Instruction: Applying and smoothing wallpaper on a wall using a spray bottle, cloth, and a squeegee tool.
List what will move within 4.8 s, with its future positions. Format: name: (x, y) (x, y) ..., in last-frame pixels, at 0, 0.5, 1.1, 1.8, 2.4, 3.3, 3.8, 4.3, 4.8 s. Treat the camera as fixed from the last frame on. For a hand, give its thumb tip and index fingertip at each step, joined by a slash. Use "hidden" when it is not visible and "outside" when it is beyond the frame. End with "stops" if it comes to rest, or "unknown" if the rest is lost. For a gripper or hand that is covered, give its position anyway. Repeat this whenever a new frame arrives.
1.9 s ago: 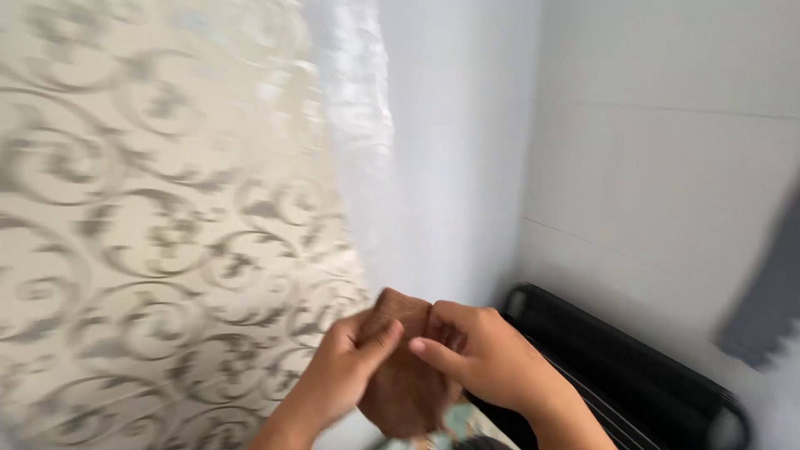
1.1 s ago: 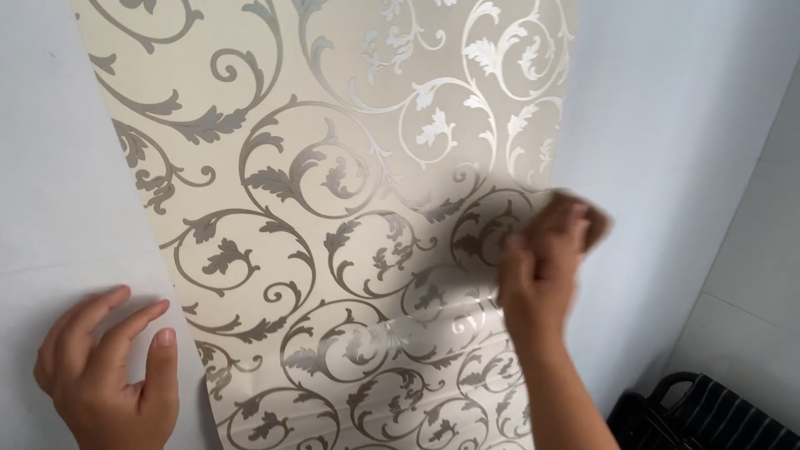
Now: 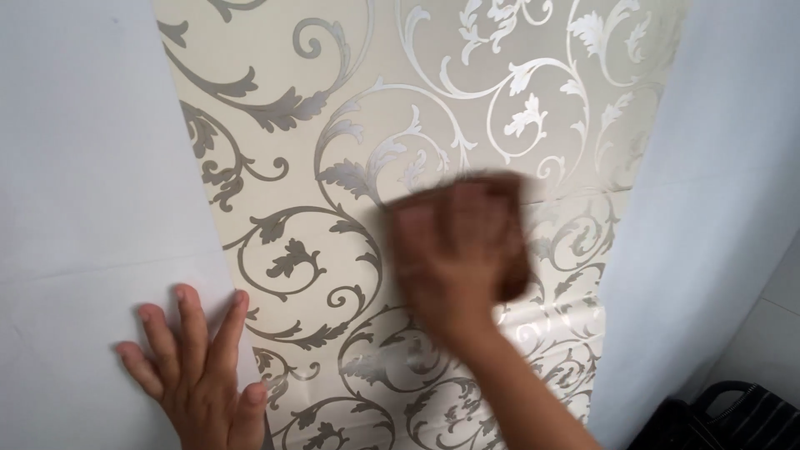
brown folded cloth: (458, 240) (592, 234) (476, 222) (601, 109) (595, 122) (494, 140) (472, 31) (399, 126) (366, 247)
left hand: (265, 392)/(236, 296) (290, 368)/(220, 289) (299, 365)/(236, 293) (262, 310)/(244, 299) (262, 307)/(254, 297) (248, 298)/(165, 239) (242, 315)/(177, 268) (238, 315)/(173, 266) (226, 339)/(165, 269)
right hand: (404, 238)/(460, 190) (552, 269)/(547, 220) (449, 285)/(417, 239) (548, 123)/(562, 54) (540, 123)/(581, 49) (430, 163)/(448, 77) (393, 54)/outside (351, 194)/(311, 125) (334, 318)/(283, 286)

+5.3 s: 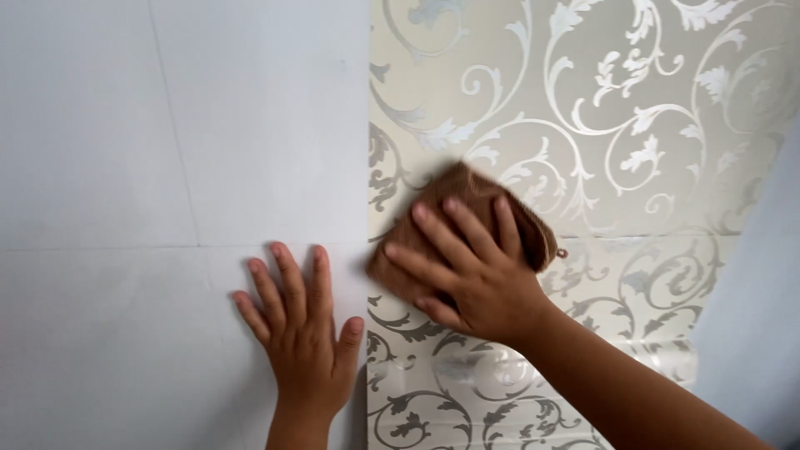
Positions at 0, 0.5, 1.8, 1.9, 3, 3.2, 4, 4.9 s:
brown folded cloth: (462, 240) (620, 170) (597, 255) (679, 261) (650, 267) (711, 277) (503, 262) (550, 261)
left hand: (360, 322)/(317, 253) (380, 304)/(314, 251) (388, 308)/(313, 249) (390, 307)/(315, 247) (381, 309)/(305, 252) (390, 303)/(309, 250) (387, 311)/(317, 252) (384, 314)/(324, 255)
right hand: (414, 304)/(391, 249) (586, 148)/(612, 90) (544, 293)/(550, 222) (622, 273)/(665, 209) (590, 304)/(607, 237) (644, 291)/(698, 231) (447, 332)/(449, 250) (475, 291)/(518, 214)

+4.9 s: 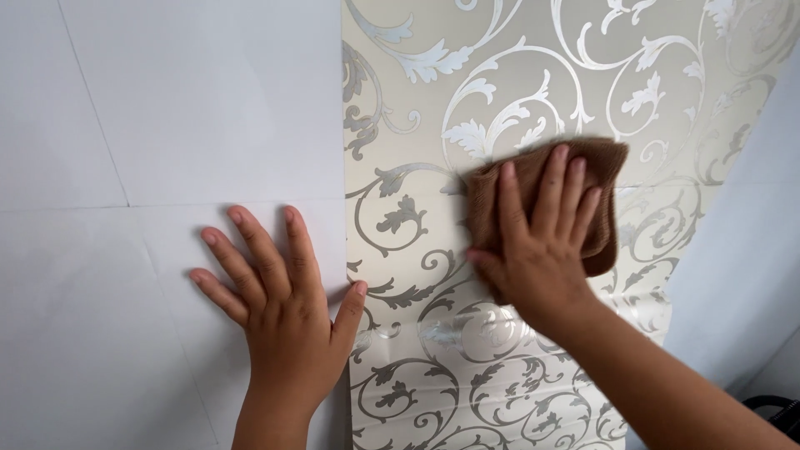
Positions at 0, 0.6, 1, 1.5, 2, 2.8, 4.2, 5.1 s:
brown folded cloth: (545, 215) (538, 248) (570, 228) (553, 228) (526, 242) (573, 244) (576, 257) (491, 227)
left hand: (364, 281)/(289, 214) (385, 286)/(307, 220) (397, 286)/(318, 227) (404, 288)/(318, 227) (410, 290)/(321, 227) (419, 286)/(321, 227) (660, 316)/(618, 250) (542, 269)/(519, 216)
right hand: (462, 251)/(512, 163) (488, 317)/(470, 271) (515, 223)/(527, 214) (494, 233)/(504, 218) (450, 266)/(466, 264) (506, 248)/(515, 240) (584, 280)/(603, 225) (708, 274)/(711, 260)

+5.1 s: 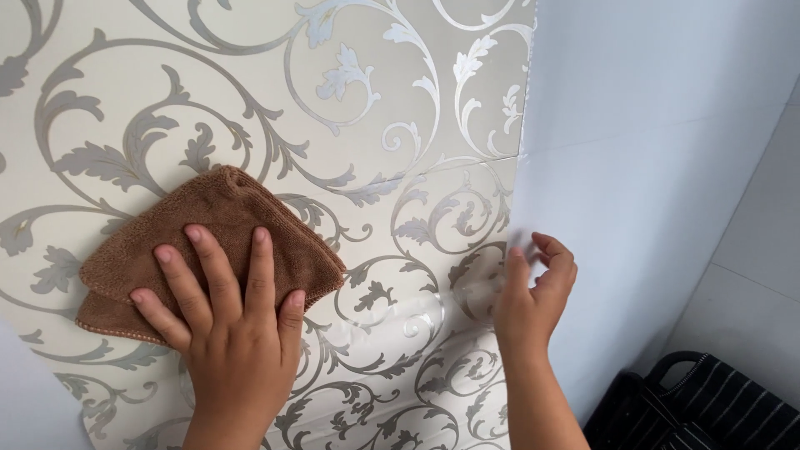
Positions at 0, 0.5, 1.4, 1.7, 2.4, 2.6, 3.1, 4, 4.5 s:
brown folded cloth: (210, 256) (447, 231) (460, 217) (210, 238) (2, 224) (34, 312) (38, 315) outside (18, 343)
left hand: (300, 291)/(262, 234) (481, 259)/(500, 230) (474, 257)/(508, 231) (284, 302)/(299, 228) (161, 280)/(96, 195) (161, 352)/(120, 283) (178, 357)/(126, 270) (98, 401)/(34, 312) (191, 359)/(107, 289)
right hand: (521, 256)/(534, 238) (508, 270)/(529, 228) (520, 262)/(530, 228) (460, 263)/(491, 204) (360, 286)/(439, 220) (360, 286)/(441, 219) (361, 286)/(439, 223) (359, 299)/(438, 222) (363, 293)/(439, 223)

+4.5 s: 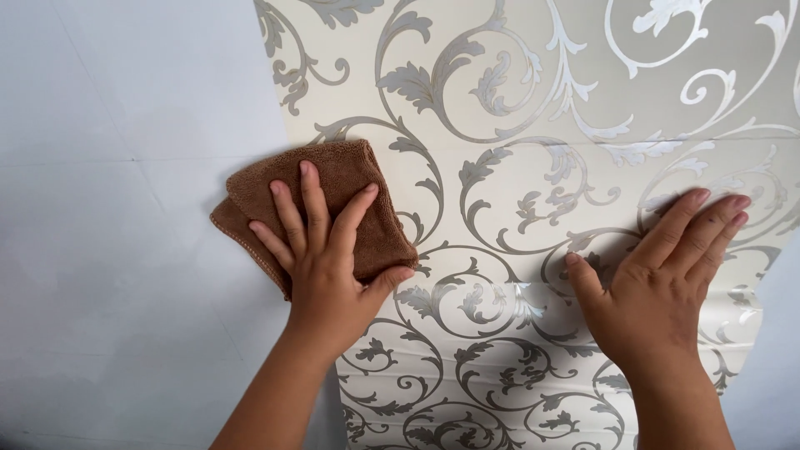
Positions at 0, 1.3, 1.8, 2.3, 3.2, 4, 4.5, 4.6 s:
brown folded cloth: (315, 217) (307, 209) (310, 225) (312, 199) (315, 185) (334, 210) stops
left hand: (413, 268)/(372, 192) (393, 250)/(364, 186) (395, 277)/(367, 205) (403, 249)/(369, 180) (414, 217)/(358, 153) (424, 245)/(392, 179) stops

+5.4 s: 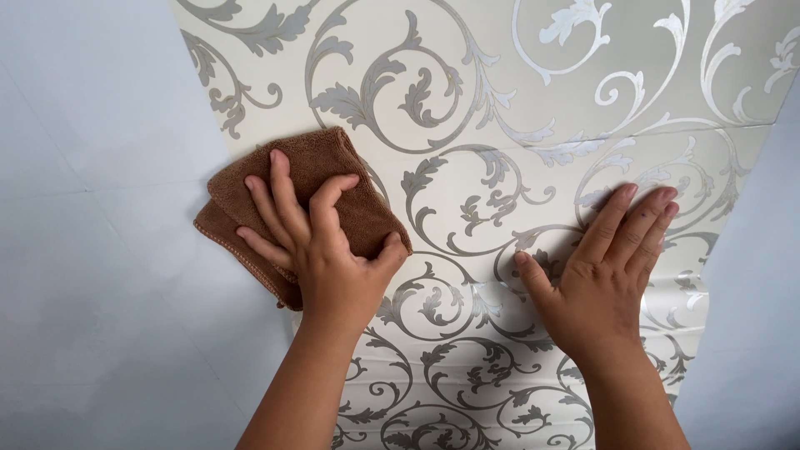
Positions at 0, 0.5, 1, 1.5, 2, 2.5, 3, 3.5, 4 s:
brown folded cloth: (302, 215) (293, 215) (238, 284) stops
left hand: (392, 241)/(357, 189) (367, 250)/(361, 201) (300, 297)/(247, 253) (314, 307)/(256, 252) (295, 297)/(255, 252) (302, 297)/(256, 252) stops
right hand: (518, 253)/(632, 189) (519, 254)/(633, 187) (384, 304)/(385, 236) (376, 291)/(389, 238) (380, 292)/(396, 229) (383, 293)/(394, 229) (384, 291)/(394, 230) (382, 292)/(382, 245) (422, 247)/(440, 253)

